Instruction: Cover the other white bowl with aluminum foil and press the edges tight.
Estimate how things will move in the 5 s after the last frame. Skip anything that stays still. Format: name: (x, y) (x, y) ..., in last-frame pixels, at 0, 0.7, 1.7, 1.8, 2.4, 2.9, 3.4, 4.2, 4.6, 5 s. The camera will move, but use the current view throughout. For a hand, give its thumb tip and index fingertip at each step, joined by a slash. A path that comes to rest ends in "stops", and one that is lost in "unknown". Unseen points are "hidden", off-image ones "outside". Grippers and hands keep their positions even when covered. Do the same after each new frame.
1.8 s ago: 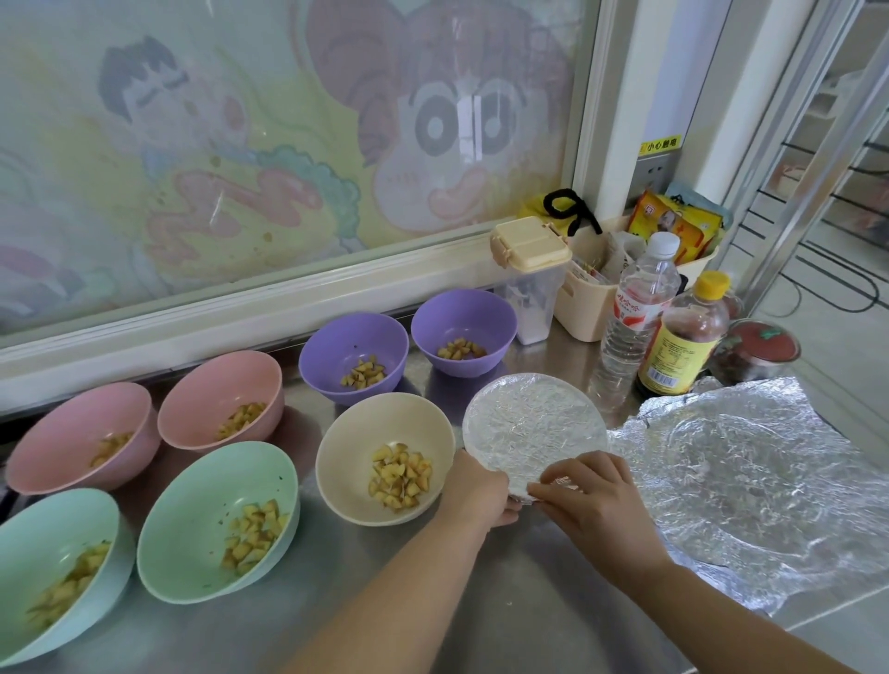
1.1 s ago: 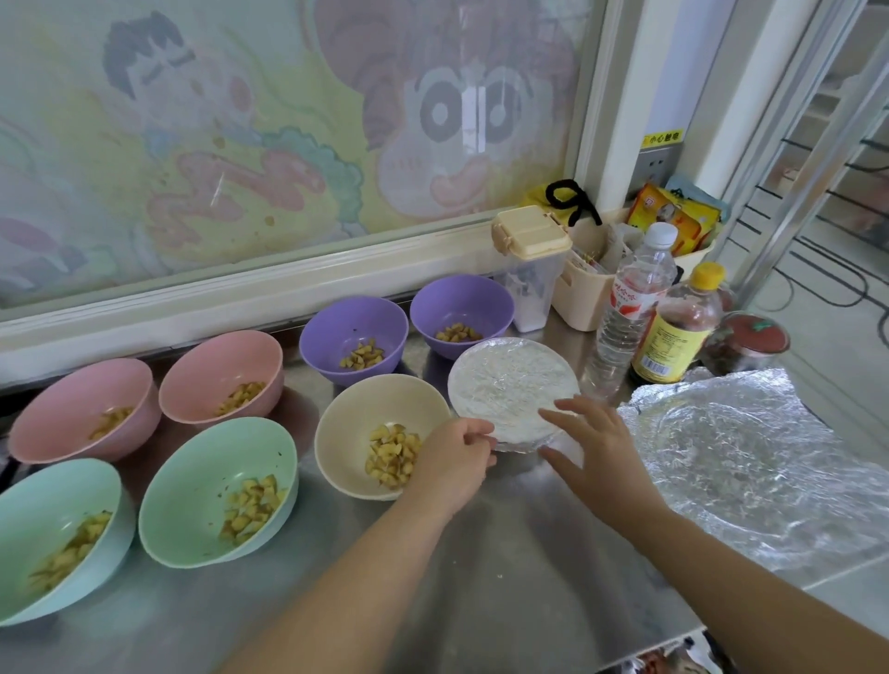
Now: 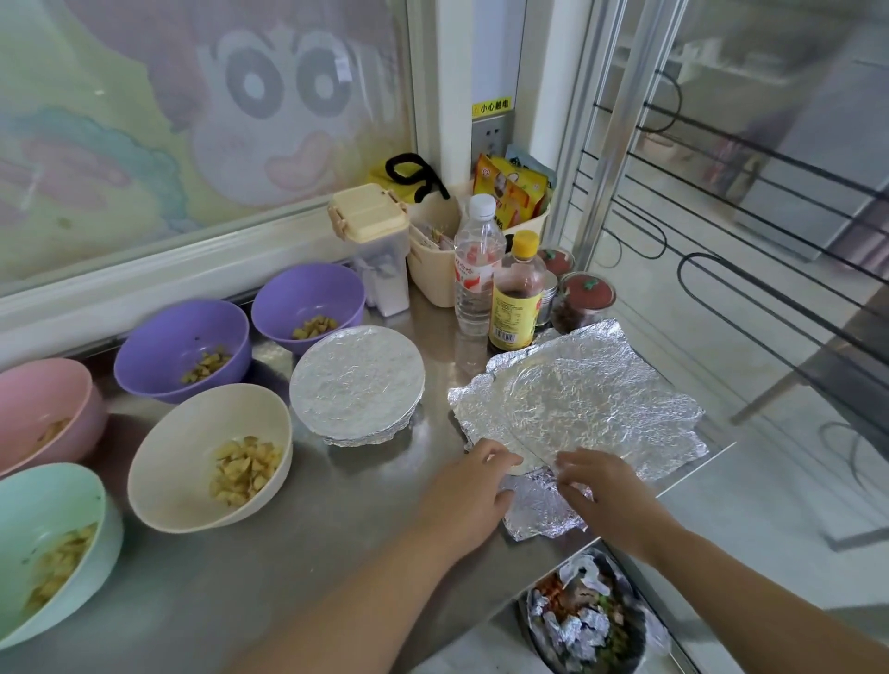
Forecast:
white bowl with diced food: (210, 457) (210, 457) (240, 483) (259, 509) (388, 518) (377, 549) stops
aluminum foil sheet: (576, 403) (574, 393) (581, 409) (583, 413) (579, 412) (451, 383) (377, 510) (368, 541) (350, 572) (348, 566)
left hand: (513, 490)/(522, 460) (496, 441)/(502, 429) (280, 532)/(292, 507) (311, 557)/(316, 534) (446, 591)/(443, 570) (277, 415)/(350, 440) (294, 501)/(299, 491) (401, 612)/(393, 490) (390, 670)/(380, 516) (394, 658)/(375, 507)
right hand: (558, 490)/(549, 492) (589, 474)/(567, 451) (533, 447)/(525, 464) (532, 446)/(528, 470) (544, 434)/(552, 463) (491, 477)/(456, 450) (412, 604)/(403, 544) (409, 515)/(435, 436) (388, 539)/(414, 451) (370, 551)/(404, 457)

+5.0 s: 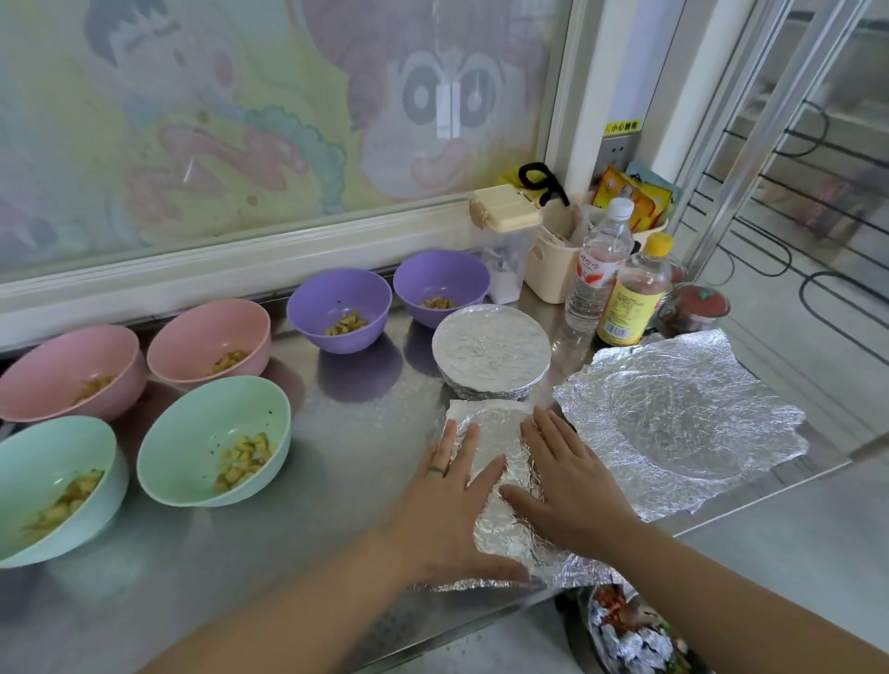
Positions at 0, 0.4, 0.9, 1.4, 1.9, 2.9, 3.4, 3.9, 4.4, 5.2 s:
aluminum foil sheet: (496, 486) (502, 486) (509, 494) (516, 492) (516, 496) (506, 489) (504, 488) (507, 485) (498, 486) (499, 481)
left hand: (525, 574)/(503, 453) (527, 578)/(503, 452) (530, 573)/(503, 449) (529, 571)/(504, 446) (534, 567)/(502, 449) (541, 572)/(503, 451) (546, 565)/(501, 450) (549, 564)/(502, 448) (532, 568)/(510, 480) (532, 584)/(512, 471)
right hand: (502, 486)/(527, 417) (526, 442)/(536, 415) (491, 418)/(480, 411) (483, 411)/(478, 411) (459, 422)/(451, 429) (571, 436)/(549, 425) (580, 461)/(584, 434) (587, 470)/(578, 448) (516, 427)/(529, 392) (507, 436)/(526, 402)

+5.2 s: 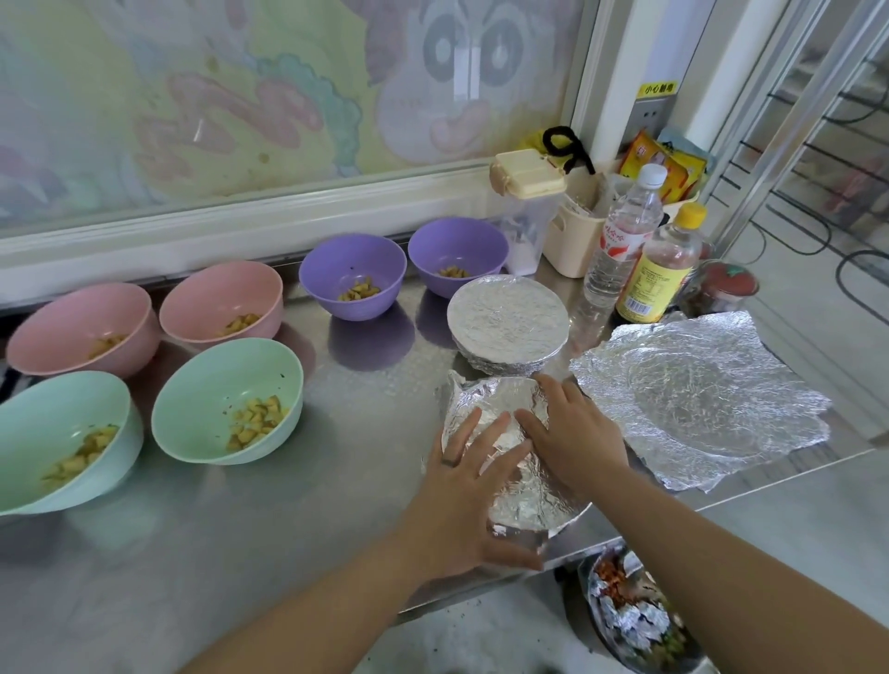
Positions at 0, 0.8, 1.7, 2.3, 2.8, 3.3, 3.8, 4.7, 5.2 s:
white bowl with diced food: (511, 456) (510, 457) (535, 473) (536, 472) (539, 484) stops
aluminum foil sheet: (511, 453) (511, 455) (531, 472) (532, 473) (536, 486) stops
left hand: (543, 554)/(525, 444) (443, 427)/(444, 397) (474, 411)/(493, 402) (501, 399)/(521, 383) (501, 405)/(513, 398) (498, 408)/(505, 399) (491, 397)/(498, 380) (487, 411)/(502, 411) (491, 407)/(506, 403)
right hand: (521, 409)/(541, 375) (530, 410)/(537, 380) (574, 416)/(560, 430) (540, 404)/(533, 393) (525, 403)/(522, 412) (513, 407)/(509, 411) (533, 395)/(526, 394) (522, 402)/(523, 415) (507, 402)/(503, 406)

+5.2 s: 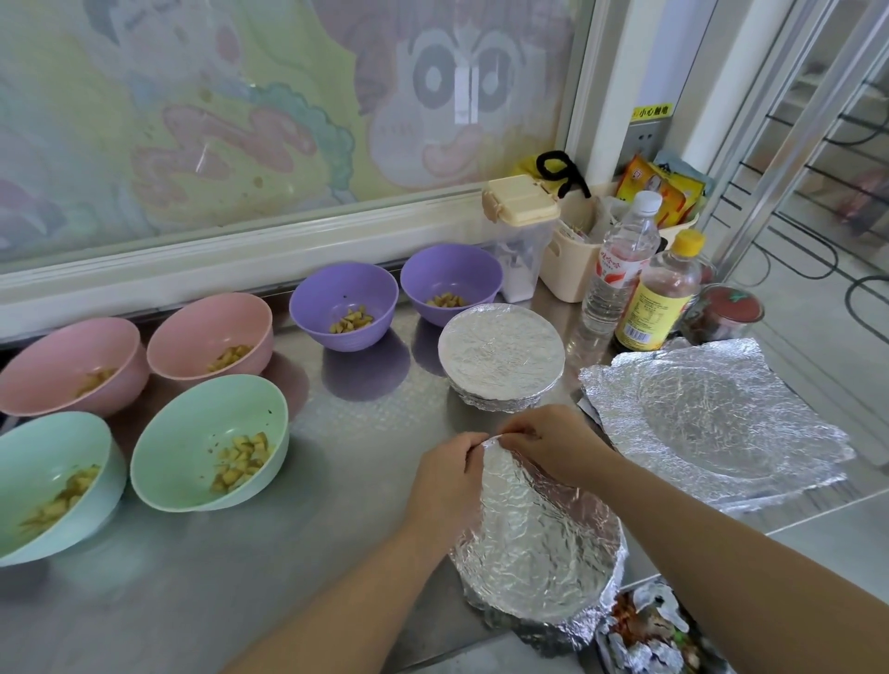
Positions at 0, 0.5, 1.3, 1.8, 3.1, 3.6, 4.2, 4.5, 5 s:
white bowl with diced food: (536, 529) (522, 512) (520, 517) (523, 521) (524, 537) (502, 490) (492, 473) (488, 468) (488, 467)
aluminum foil sheet: (536, 527) (522, 509) (520, 515) (523, 518) (525, 535) (502, 487) (492, 471) (488, 465) (488, 464)
left hand: (483, 446)/(498, 442) (452, 452)/(461, 432) (484, 434)/(500, 427) (472, 442)/(489, 436) (480, 443)/(497, 440) (525, 497)/(521, 448) (505, 562)/(515, 488) (490, 558)/(479, 513) (486, 543)/(481, 535)
right hand: (500, 439)/(496, 443) (526, 433)/(521, 427) (523, 431)/(514, 436) (557, 445)/(534, 450) (489, 444)/(530, 463) (548, 442)/(528, 470) (563, 464)/(538, 477) (530, 472)/(527, 446) (523, 546)/(519, 534)

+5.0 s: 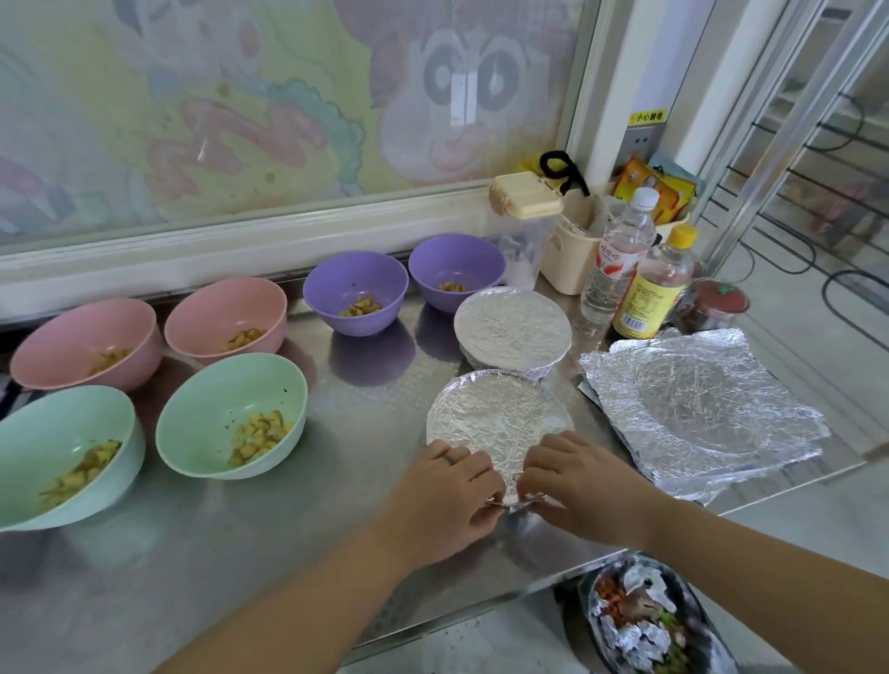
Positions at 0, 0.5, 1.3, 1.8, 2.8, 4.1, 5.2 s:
left hand: (497, 508)/(493, 500) (499, 503)/(490, 500) (501, 501)/(486, 499) (487, 500)/(474, 493) (489, 500)/(471, 495) (472, 498)/(460, 492) (460, 508)/(449, 501)
right hand: (531, 512)/(528, 500) (514, 506)/(525, 505) (514, 510)/(526, 508) (504, 520)/(508, 507) (494, 495)/(510, 504) (479, 506)/(492, 503) (498, 502)/(510, 506)

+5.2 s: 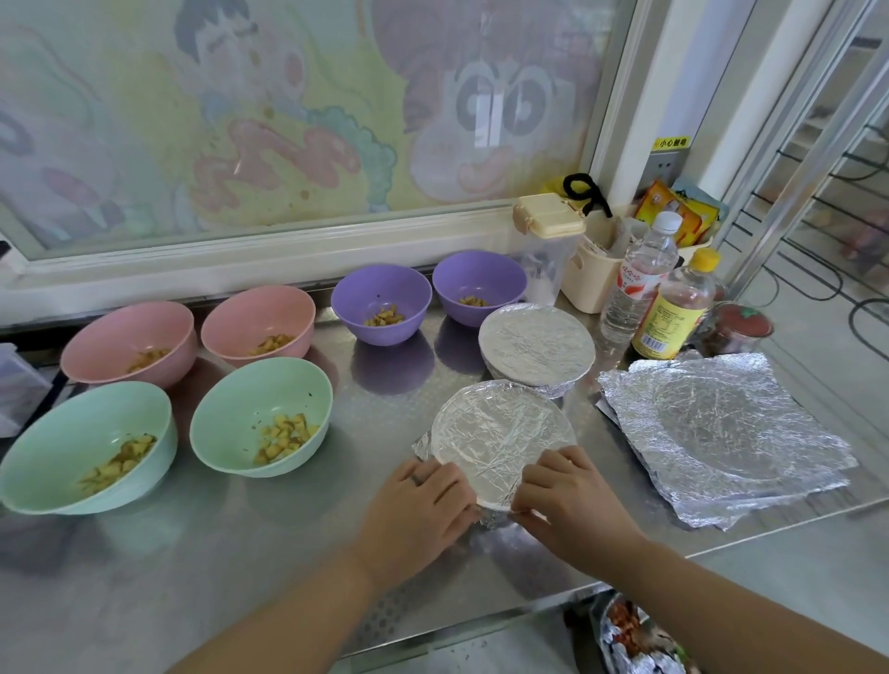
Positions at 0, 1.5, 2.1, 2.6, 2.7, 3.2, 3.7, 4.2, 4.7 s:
left hand: (477, 518)/(466, 509) (451, 497)/(469, 497) (460, 476)/(473, 483) (460, 482)/(475, 485) (459, 485)/(476, 487) (459, 495)/(485, 479) (459, 507)/(484, 484) (442, 458)/(440, 461) (457, 477)/(461, 475)
right hand: (514, 514)/(526, 519) (505, 518)/(519, 520) (499, 521)/(506, 513) (497, 525)/(510, 519) (496, 528)/(510, 519) (490, 522)/(509, 519) (495, 527)/(512, 519) (503, 541)/(504, 499) (460, 504)/(483, 515)

